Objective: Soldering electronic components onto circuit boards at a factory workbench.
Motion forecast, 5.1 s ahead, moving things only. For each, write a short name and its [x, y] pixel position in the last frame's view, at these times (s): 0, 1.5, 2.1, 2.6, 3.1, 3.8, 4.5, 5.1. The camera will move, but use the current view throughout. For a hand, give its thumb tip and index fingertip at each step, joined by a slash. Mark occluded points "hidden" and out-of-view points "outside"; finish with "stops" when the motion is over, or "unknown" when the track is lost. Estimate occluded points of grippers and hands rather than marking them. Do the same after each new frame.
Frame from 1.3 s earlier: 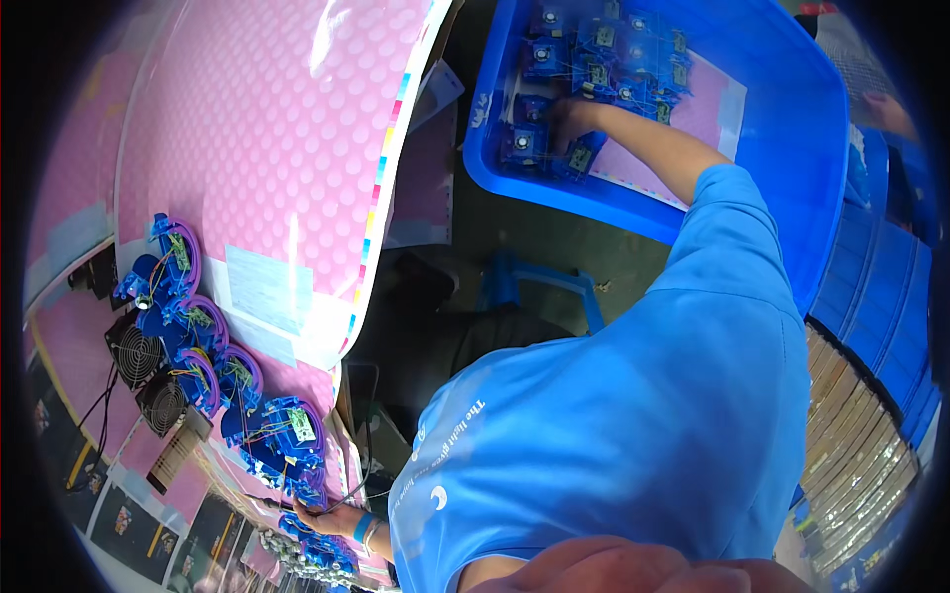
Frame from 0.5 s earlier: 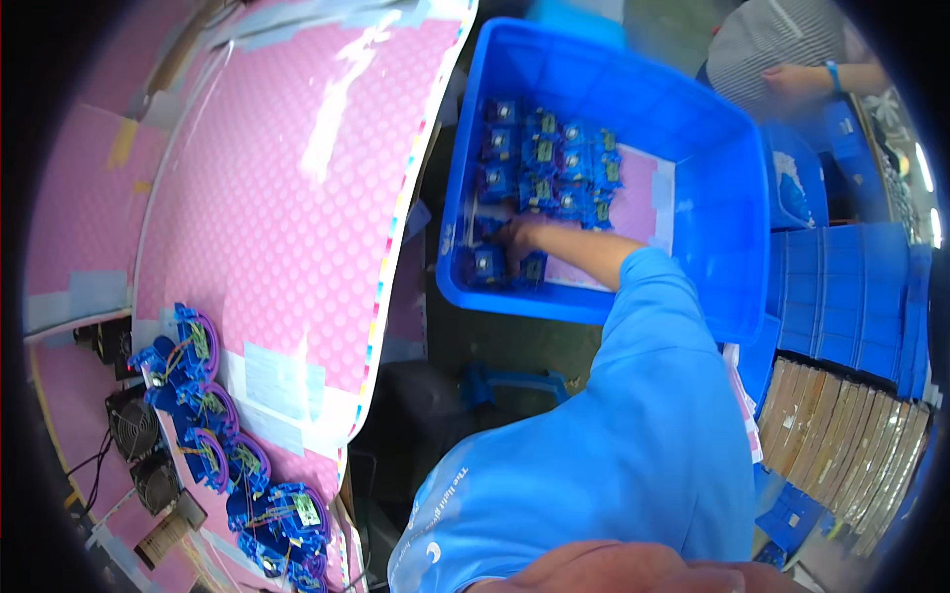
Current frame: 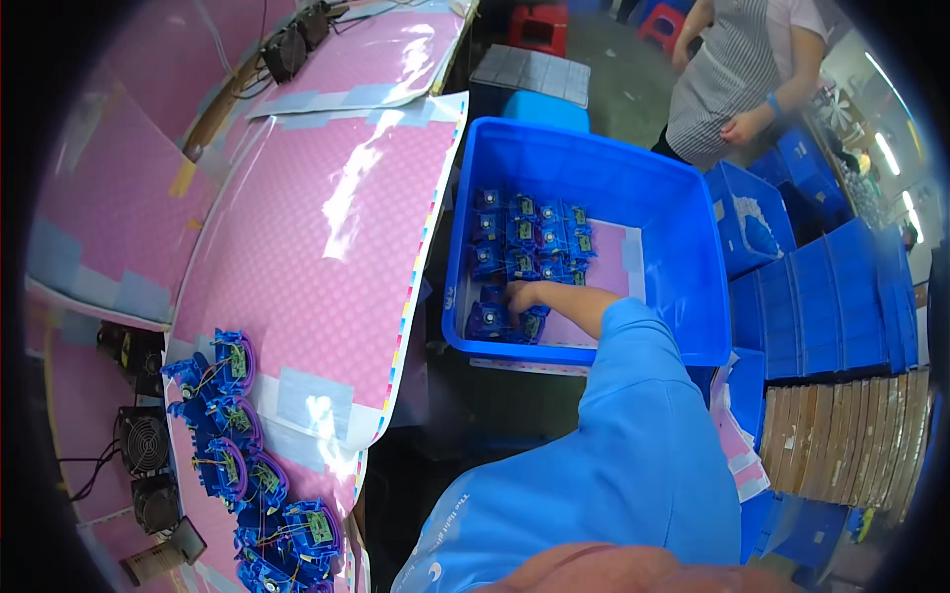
black soldering iron: hidden outside outside [277, 581] [254, 558] outside outside outside
blue toy housing with circuit board: hidden outside outside outside [287, 592] outside stops
blue toy housing with circuit board: [527, 317] [243, 302] [247, 316] stops
left hand: outside outside outside outside outside/[262, 572] outside stops
right hand: [518, 329]/[501, 307] [233, 311]/[199, 251] outside [321, 585]/outside [307, 574]/[290, 575] outside outside outside

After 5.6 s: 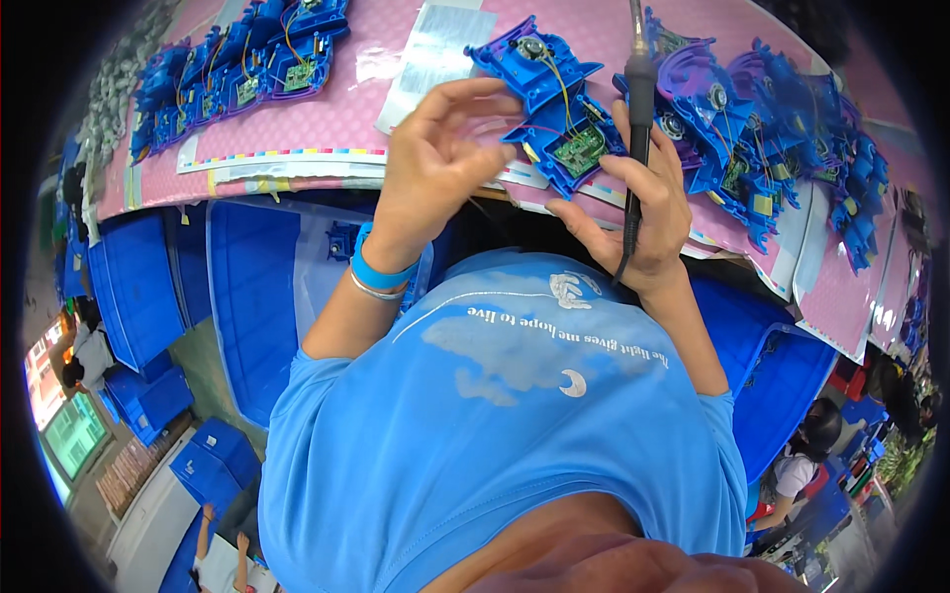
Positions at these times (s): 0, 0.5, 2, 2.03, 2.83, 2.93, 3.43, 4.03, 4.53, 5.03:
black soldering iron: [640, 111] [617, 146] [589, 138] [594, 140] [570, 126] [570, 126] [567, 127] [568, 127] [572, 126] [579, 118]
thin solder wire: [487, 130] [468, 70] [489, 66] [488, 65] [473, 71] [473, 71] [479, 70] [474, 141] [491, 120] [478, 113]
left hand: [508, 143]/[503, 87] [470, 80]/[459, 38] [485, 78]/[469, 39] [481, 77]/[466, 39] [467, 85]/[456, 46] [465, 83]/[457, 45] [476, 77]/[468, 37] [469, 124]/[477, 105] [489, 105]/[484, 91] [473, 101]/[470, 89]
right hand: [563, 200]/[612, 159] [635, 239]/[643, 213] [618, 223]/[620, 187] [619, 226]/[621, 190] [609, 198]/[598, 162] [609, 198]/[598, 162] [603, 198]/[596, 163] [605, 199]/[598, 163] [605, 200]/[599, 164] [615, 209]/[614, 176]

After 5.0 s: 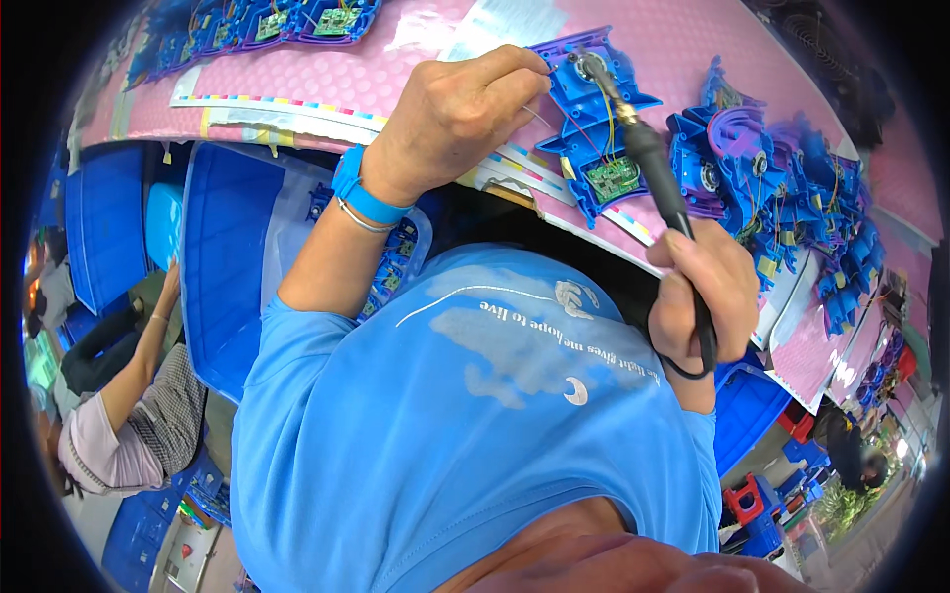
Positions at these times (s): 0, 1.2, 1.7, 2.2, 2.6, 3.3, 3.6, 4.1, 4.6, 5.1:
black soldering iron: [652, 163] [701, 192] [682, 184] [669, 179] [691, 182] [701, 185] [708, 188] [799, 233] [811, 243] [807, 208]
thin solder wire: [534, 116] [581, 147] [567, 149] [571, 148] [572, 146] [580, 146] [561, 137] hidden hidden hidden
blue toy housing with circuit board: [595, 126] [595, 126] [595, 126] [595, 126] [595, 126] [595, 126] [601, 130] [610, 109] outside outside
left hand: [531, 101]/[534, 89] [567, 122]/[601, 105] [565, 123]/[585, 104] [567, 119]/[580, 108] [568, 120]/[578, 106] [575, 122]/[580, 108] [563, 129]/[579, 110] [558, 120]/[600, 114] outside [686, 109]/[713, 121]
right hand: [655, 258]/[673, 235] [712, 259]/[732, 236] [706, 247]/[717, 217] [679, 233]/[693, 214] [706, 255]/[719, 223] [716, 262]/[732, 225] [720, 267]/[738, 229] [790, 296]/[813, 272] [755, 254]/[784, 248] [748, 207]/[781, 201]

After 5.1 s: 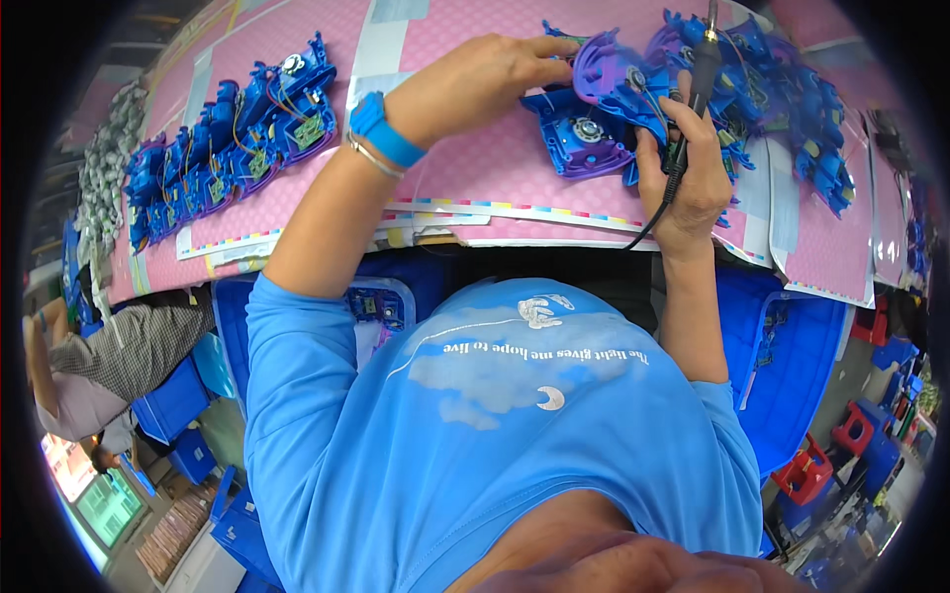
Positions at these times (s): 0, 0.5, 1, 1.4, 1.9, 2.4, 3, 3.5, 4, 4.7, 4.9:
black soldering iron: [701, 89] [666, 73] [645, 149] [564, 138] [600, 105] [566, 156] [546, 176] [541, 174] [571, 164] [530, 159] [529, 159]
blue toy housing with circuit board: [583, 133] [504, 151] [534, 172] [479, 164] [487, 160] stops
blue toy housing with circuit board: [626, 86] [617, 60] [599, 78] stops
left hand: [541, 82]/[570, 76] [461, 205]/[477, 176] [511, 136]/[537, 114] [476, 188]/[462, 167] [434, 161]/[442, 131] [433, 142]/[427, 105] [438, 149]/[420, 111] [434, 148]/[416, 110] [424, 144]/[403, 105] stops
right hand: [651, 129]/[667, 100] [638, 100]/[642, 73] [578, 223]/[615, 198] [510, 239]/[543, 187] [547, 174]/[569, 136] [603, 232]/[593, 196] [587, 243]/[575, 212] [577, 238]/[565, 210] [610, 244]/[608, 211] [580, 215]/[571, 183] unknown

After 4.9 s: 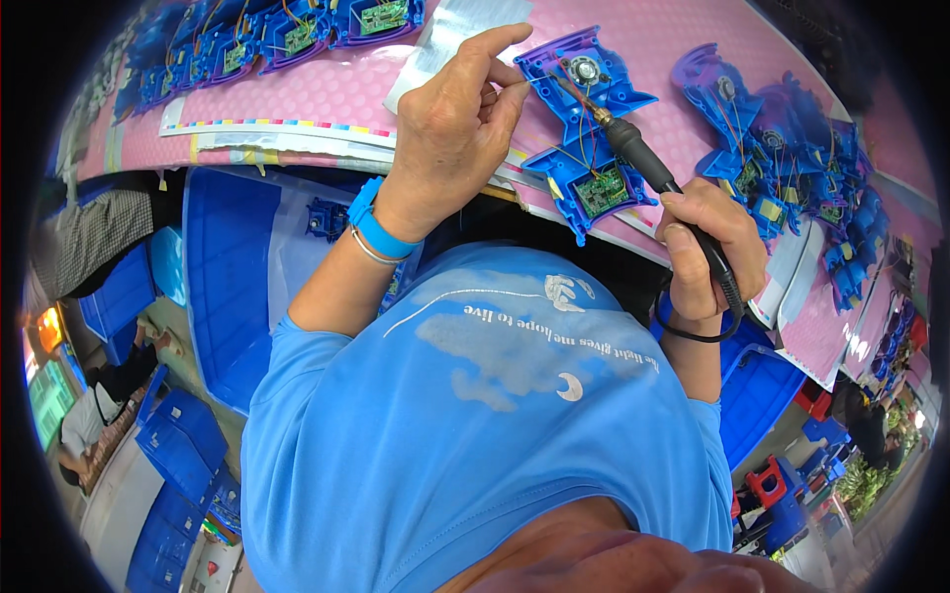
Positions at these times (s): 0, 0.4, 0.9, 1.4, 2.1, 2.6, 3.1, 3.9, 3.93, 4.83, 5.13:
black soldering iron: [640, 155] [639, 154] [690, 169] [642, 154] [638, 152] [647, 152] [661, 165] [665, 170] [665, 170] [675, 169] [679, 172]
thin solder wire: [534, 80] [509, 72] hidden hidden hidden hidden [514, 155] [550, 148] [550, 148] [555, 146] [559, 150]
left hand: [523, 86]/[531, 33] [497, 77]/[495, 19] [538, 96]/[563, 85] [528, 106]/[529, 99] [526, 108]/[523, 100] [524, 105]/[529, 95] [519, 135]/[537, 121] [550, 122]/[566, 102] [550, 122]/[567, 102] [549, 119]/[567, 99] [558, 124]/[575, 107]

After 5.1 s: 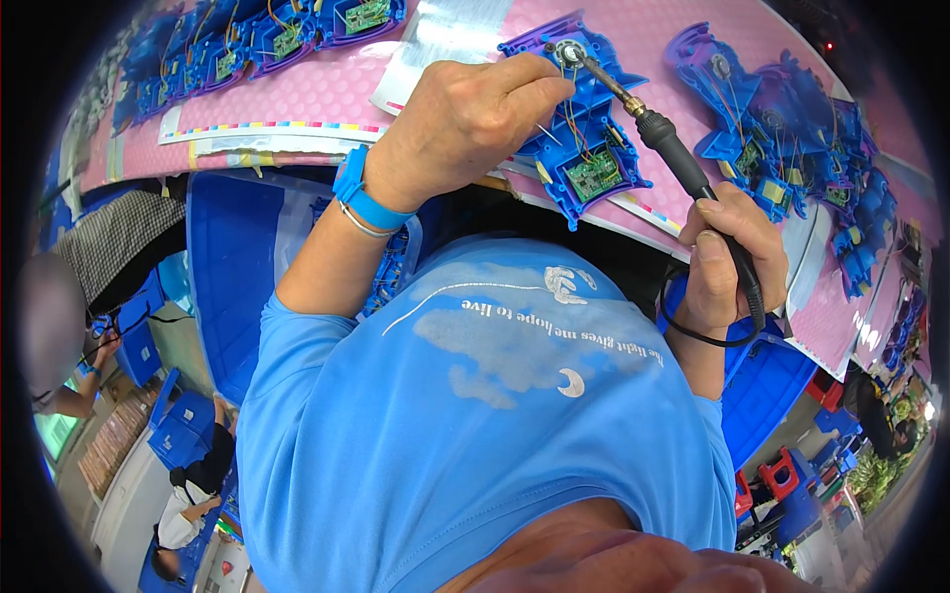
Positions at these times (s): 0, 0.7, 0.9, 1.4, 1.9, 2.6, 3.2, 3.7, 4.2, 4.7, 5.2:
black soldering iron: [671, 150] [726, 170] [733, 179] [738, 182] [778, 177] [789, 182] [697, 119] [682, 172] [652, 162] [646, 154] [676, 162]
thin solder wire: [549, 135] hidden hidden hidden hidden hidden [518, 193] [554, 55] [558, 61] [561, 57] [522, 34]
blue toy housing with circuit board: [579, 119] [583, 79] [528, 27] [535, 27] outside outside stops
blue toy housing with circuit board: [720, 92] [720, 92] [720, 92] [720, 92] [720, 92] [643, 101] [597, 106] stops
left hand: [547, 109]/[563, 90] [517, 80]/[547, 71] [467, 11]/[497, 6] [489, 8]/[512, 12] outside [605, 129]/[629, 116] [534, 105]/[558, 84] [542, 58]/[545, 14] [537, 71]/[550, 21] [540, 69]/[556, 23] [506, 45]/outside
right hand: [694, 233]/[708, 205] [744, 247]/[756, 218] [747, 253]/[756, 223] [745, 253]/[763, 230] [771, 245]/[782, 221] [761, 219]/[771, 205] [665, 169]/[676, 149] [681, 245]/[695, 218] [662, 231]/[668, 209] [660, 224]/[665, 197] [684, 242]/[697, 210]

